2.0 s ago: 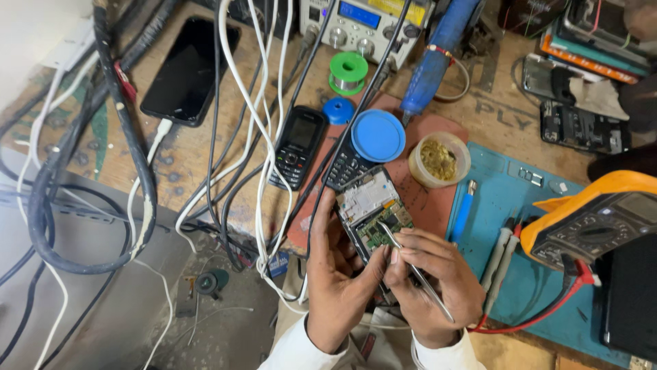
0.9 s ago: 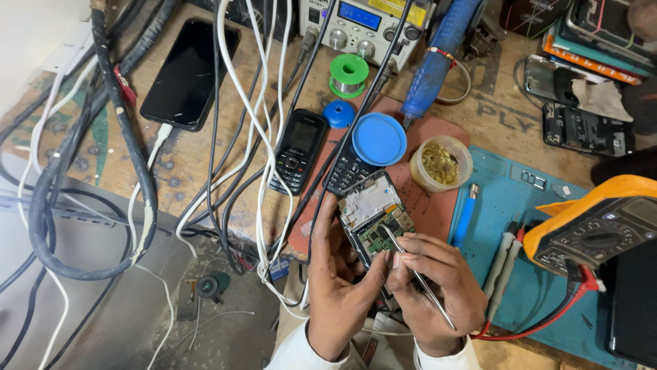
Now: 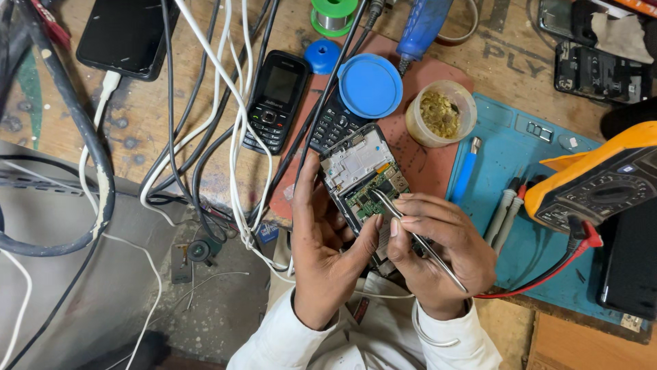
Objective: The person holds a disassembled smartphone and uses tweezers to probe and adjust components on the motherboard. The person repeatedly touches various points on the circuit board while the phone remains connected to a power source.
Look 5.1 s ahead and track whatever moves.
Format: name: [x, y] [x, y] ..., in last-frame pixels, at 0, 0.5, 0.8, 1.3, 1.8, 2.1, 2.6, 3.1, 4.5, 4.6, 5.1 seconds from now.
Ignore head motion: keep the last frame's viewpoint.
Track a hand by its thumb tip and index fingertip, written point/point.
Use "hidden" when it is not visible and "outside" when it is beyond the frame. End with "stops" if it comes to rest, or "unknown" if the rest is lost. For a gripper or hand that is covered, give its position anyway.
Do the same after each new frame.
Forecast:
disassembled smartphone with green motherboard: [378, 200] [378, 201] [378, 201] [378, 199] [375, 198] [368, 200] [348, 203] [349, 202] [357, 202] stops
metal tweezers: [420, 241] [418, 243] [414, 245] [411, 243] [412, 243] [407, 244] [388, 245] [391, 247] stops
left hand: [377, 220]/[311, 151] [376, 221]/[312, 152] [376, 221]/[312, 154] [375, 221]/[313, 152] [373, 217]/[310, 153] [368, 221]/[300, 155] [348, 227]/[270, 162] [346, 226]/[270, 162] [356, 223]/[283, 157] stops
right hand: [394, 221]/[412, 214] [388, 227]/[410, 219] [387, 226]/[407, 221] [381, 228]/[402, 219] [383, 224]/[405, 218] [375, 224]/[397, 221] [357, 236]/[386, 230] [358, 236]/[385, 230] [366, 233]/[390, 227] stops

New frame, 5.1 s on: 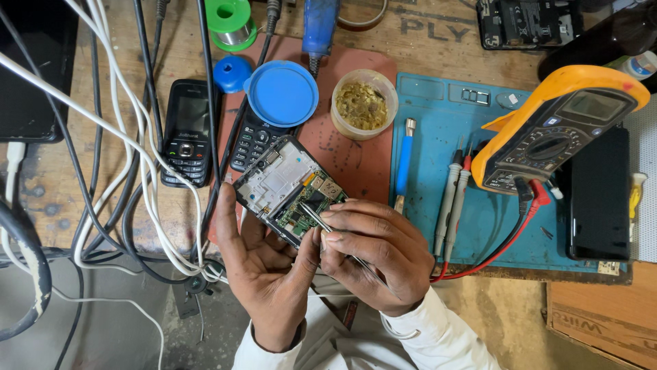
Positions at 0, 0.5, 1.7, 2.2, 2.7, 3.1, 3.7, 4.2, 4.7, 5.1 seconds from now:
metal tweezers: [347, 248] [346, 247] [393, 218] [356, 251] [349, 255] [344, 252] [345, 247] [355, 249] [355, 251] [363, 249]
left hand: [313, 232]/[222, 185] [314, 232]/[221, 185] [302, 227]/[228, 182] [302, 230]/[227, 184] [301, 230]/[226, 186] [300, 228]/[227, 184] [303, 228]/[229, 182] [310, 225]/[237, 178] [310, 226]/[237, 179] [311, 225]/[236, 186]
right hand: [319, 241]/[336, 234] [319, 243]/[336, 233] [374, 212]/[388, 206] [327, 233]/[343, 228] [322, 239]/[338, 234] [320, 239]/[336, 235] [321, 239]/[337, 234] [332, 233]/[345, 231] [332, 234]/[347, 232] [337, 235]/[354, 230]

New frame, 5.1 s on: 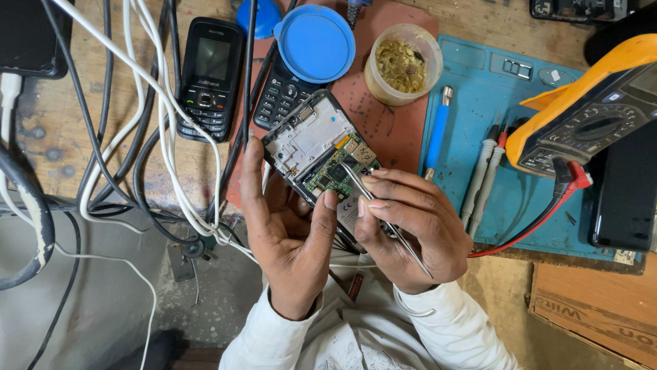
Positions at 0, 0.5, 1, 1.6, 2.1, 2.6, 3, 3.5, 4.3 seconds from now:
disassembled smartphone with green motherboard: [338, 174] [338, 171] [341, 174] [341, 175] [343, 176] [343, 178] [342, 180] [351, 180] [349, 178]
metal tweezers: [387, 221] [449, 168] [423, 133] [416, 130] [417, 133] [417, 133] [414, 136] [425, 134] [423, 134]
left hand: [331, 194]/[254, 146] [329, 191]/[255, 140] [336, 189]/[264, 131] [335, 190]/[263, 126] [335, 190]/[263, 127] [335, 191]/[264, 128] [334, 192]/[262, 127] [341, 192]/[277, 128] [338, 194]/[272, 130]
right hand: [359, 205]/[380, 200] [418, 181]/[436, 151] [409, 158]/[411, 139] [403, 152]/[403, 135] [403, 152]/[405, 139] [403, 152]/[402, 135] [398, 153]/[397, 139] [407, 154]/[411, 139] [406, 155]/[410, 137]

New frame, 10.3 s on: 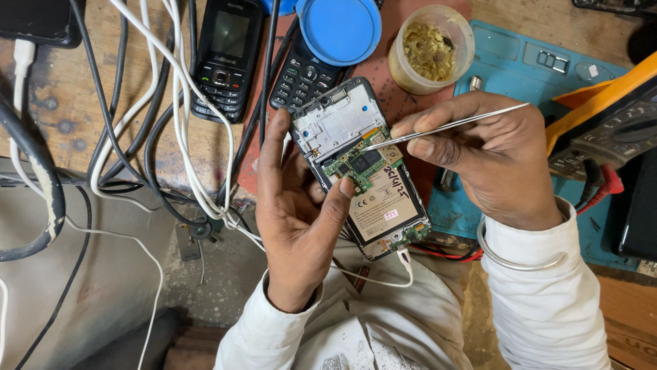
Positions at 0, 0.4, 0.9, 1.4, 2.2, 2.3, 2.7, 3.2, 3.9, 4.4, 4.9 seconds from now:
disassembled smartphone with green motherboard: [359, 169] [360, 169] [375, 181] stops
metal tweezers: [446, 126] [444, 128] [459, 123] [467, 135] [463, 135] [462, 135] [463, 135] [462, 134] [459, 136] stops
left hand: [347, 181]/[280, 111] [347, 182]/[279, 112] [351, 191]/[298, 114] stops
right hand: [420, 146]/[426, 133] [416, 148]/[422, 135] [427, 147]/[436, 125] [433, 153]/[449, 130] [427, 152]/[442, 137] [426, 152]/[442, 134] [428, 152]/[444, 137] [427, 151]/[441, 132] [423, 154]/[438, 141] stops

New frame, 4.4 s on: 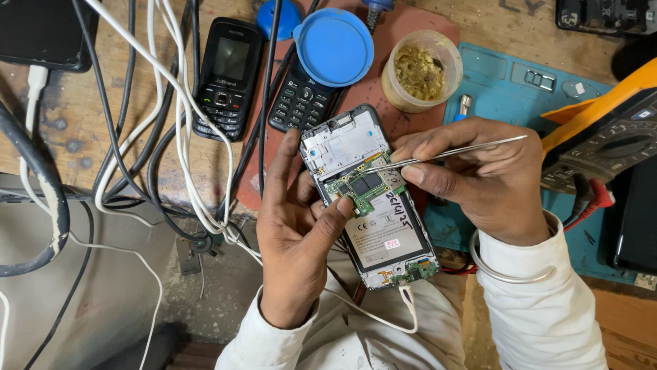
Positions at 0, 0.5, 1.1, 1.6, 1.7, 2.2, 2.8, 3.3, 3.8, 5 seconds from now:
disassembled smartphone with green motherboard: [369, 196] [370, 194] [369, 193] [363, 187] stops
metal tweezers: [446, 154] [449, 152] [449, 151] [476, 162] [469, 211] [412, 230] [405, 226] [398, 225] [400, 222] [408, 220]
left hand: [346, 203]/[293, 134] [349, 202]/[295, 131] [351, 203]/[295, 131] [348, 197]/[283, 136] [348, 197]/[280, 137] [352, 196]/[281, 137] [352, 195]/[284, 140] stops
right hand: [416, 171]/[424, 157] [417, 168]/[429, 157] [420, 167]/[430, 156] [436, 171]/[455, 148] [428, 197]/[454, 178] [389, 218]/[406, 205] [385, 213]/[397, 203] [376, 210]/[390, 198] [376, 209]/[390, 197] [386, 210]/[400, 196]

